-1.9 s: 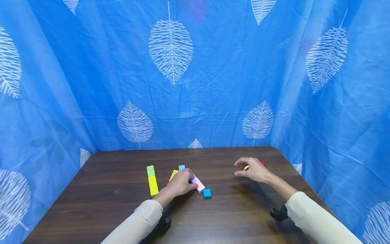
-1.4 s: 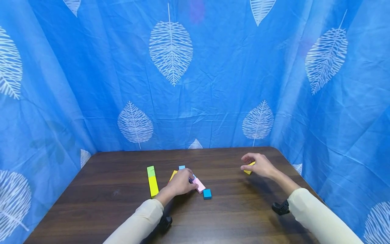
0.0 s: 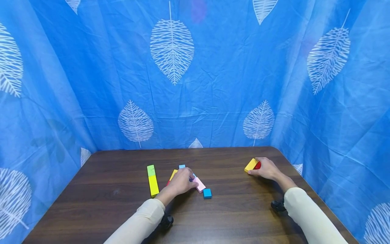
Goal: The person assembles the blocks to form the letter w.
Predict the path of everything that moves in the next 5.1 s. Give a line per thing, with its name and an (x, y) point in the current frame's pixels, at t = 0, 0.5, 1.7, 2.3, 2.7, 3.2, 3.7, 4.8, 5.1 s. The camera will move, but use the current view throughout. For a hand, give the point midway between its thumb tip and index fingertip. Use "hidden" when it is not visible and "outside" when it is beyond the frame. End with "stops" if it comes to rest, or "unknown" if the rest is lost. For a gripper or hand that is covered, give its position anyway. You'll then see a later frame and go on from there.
long yellow block: (251, 165) (251, 165) (235, 167) (227, 171) (222, 174) (218, 177) (214, 179) stops
right hand: (254, 167) (253, 166) (237, 167) (227, 172) (222, 175) (218, 178) (214, 181) stops

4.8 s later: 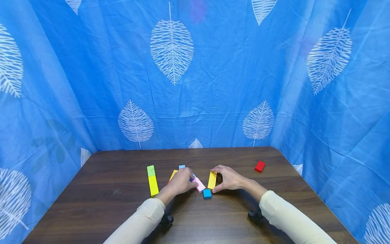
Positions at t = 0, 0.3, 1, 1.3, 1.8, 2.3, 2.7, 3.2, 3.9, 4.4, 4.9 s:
right hand: (212, 181) (212, 181) (212, 181) (212, 180) (216, 175) (223, 171) (232, 166) (245, 162) (260, 164) (263, 167) (262, 167)

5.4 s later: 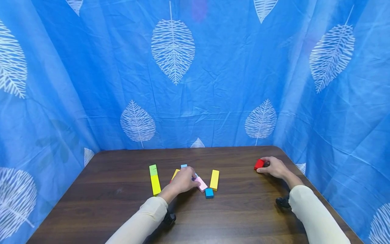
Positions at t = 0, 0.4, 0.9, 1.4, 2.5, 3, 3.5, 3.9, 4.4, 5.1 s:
short red block: (259, 165) (252, 162) (243, 161) (234, 162) (221, 163) (220, 164) (219, 165) stops
right hand: (261, 166) (253, 163) (244, 162) (235, 163) (222, 165) (221, 166) (222, 167) (222, 166) stops

